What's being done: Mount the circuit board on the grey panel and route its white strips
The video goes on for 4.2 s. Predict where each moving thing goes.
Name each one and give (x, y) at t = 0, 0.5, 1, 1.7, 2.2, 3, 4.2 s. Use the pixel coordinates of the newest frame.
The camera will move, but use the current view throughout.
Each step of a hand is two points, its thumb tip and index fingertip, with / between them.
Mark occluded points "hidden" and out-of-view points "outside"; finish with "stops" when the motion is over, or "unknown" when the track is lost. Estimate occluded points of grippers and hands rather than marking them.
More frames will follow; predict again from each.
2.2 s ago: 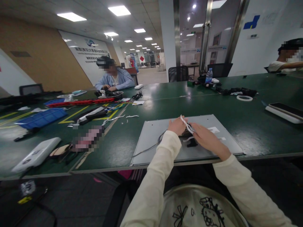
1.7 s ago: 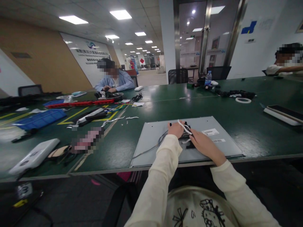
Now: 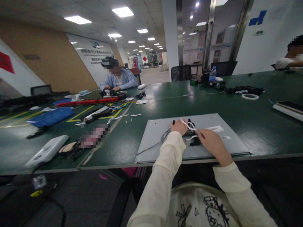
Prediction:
white strip: (187, 125) (190, 136) (194, 153) (197, 155) (190, 147) (195, 145) (193, 147)
right hand: (199, 133)/(198, 136) (201, 133)/(199, 133) (199, 132)/(198, 135) (200, 130)/(201, 131) (199, 133)/(199, 134) (201, 134)/(202, 136) (204, 135)/(203, 134)

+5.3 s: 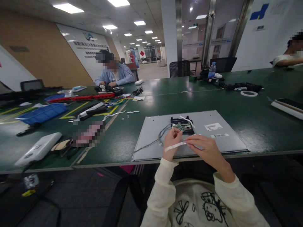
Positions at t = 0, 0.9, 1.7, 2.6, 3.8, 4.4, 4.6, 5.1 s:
white strip: (175, 146) (160, 129) (159, 131) stops
left hand: (181, 132)/(180, 135) (159, 141)/(161, 136) (156, 136)/(160, 129) (159, 133)/(161, 127) (162, 133)/(159, 123) (164, 143)/(168, 139) (165, 144)/(168, 139) (164, 138)/(166, 132)
right hand: (190, 145)/(184, 145) (169, 132)/(165, 130) (167, 139)/(164, 138) (159, 161)/(160, 140) (161, 160)/(163, 146) (165, 161)/(163, 145) (165, 161)/(163, 145) (164, 162)/(159, 141)

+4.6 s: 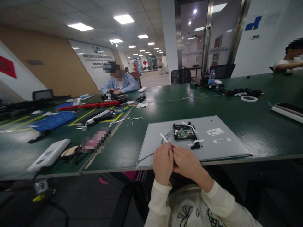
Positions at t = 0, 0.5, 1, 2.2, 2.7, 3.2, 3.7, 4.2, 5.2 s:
grey panel: (191, 141) (191, 141) (191, 141) (191, 141) (191, 141) (191, 141) (192, 129) (217, 120) (246, 118)
white strip: (190, 125) (190, 125) (190, 125) (181, 121) (184, 122) (254, 112) stops
white strip: (164, 137) (227, 105) stops
left hand: (169, 149)/(172, 144) (168, 143)/(170, 138) (174, 121)/(172, 120) (176, 121)/(176, 118) (176, 121)/(175, 118) (174, 122)/(174, 117) (160, 114)/(161, 114) (166, 120)/(166, 121) (169, 122)/(169, 123)
right hand: (170, 166)/(168, 150) (168, 167)/(164, 146) (183, 121)/(179, 118) (183, 123)/(180, 120) (184, 133)/(180, 119) (174, 160)/(164, 148) (171, 134)/(169, 126) (189, 116)/(190, 112) (215, 114)/(216, 111)

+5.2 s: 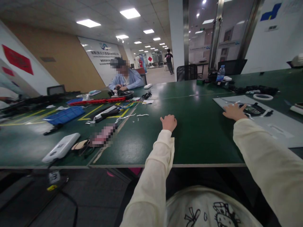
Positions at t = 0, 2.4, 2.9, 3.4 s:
grey panel: (263, 118) (269, 119) stops
left hand: (175, 119)/(175, 120) (207, 162)/(215, 159) (193, 123)/(196, 124) (193, 123)/(196, 124)

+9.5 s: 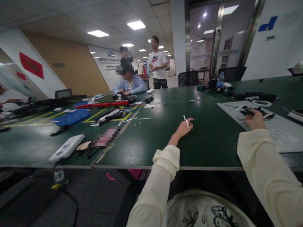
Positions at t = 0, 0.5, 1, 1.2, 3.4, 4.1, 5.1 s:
circuit board in black frame with grey cable: hidden hidden (243, 102) (227, 104) (191, 119) stops
white strip: (267, 116) (267, 116) (267, 116) (267, 116) (262, 111) hidden (180, 118)
left hand: (193, 126)/(195, 120) (192, 126)/(195, 121) (192, 125)/(195, 121) (192, 124)/(194, 120) (188, 123)/(188, 121) stops

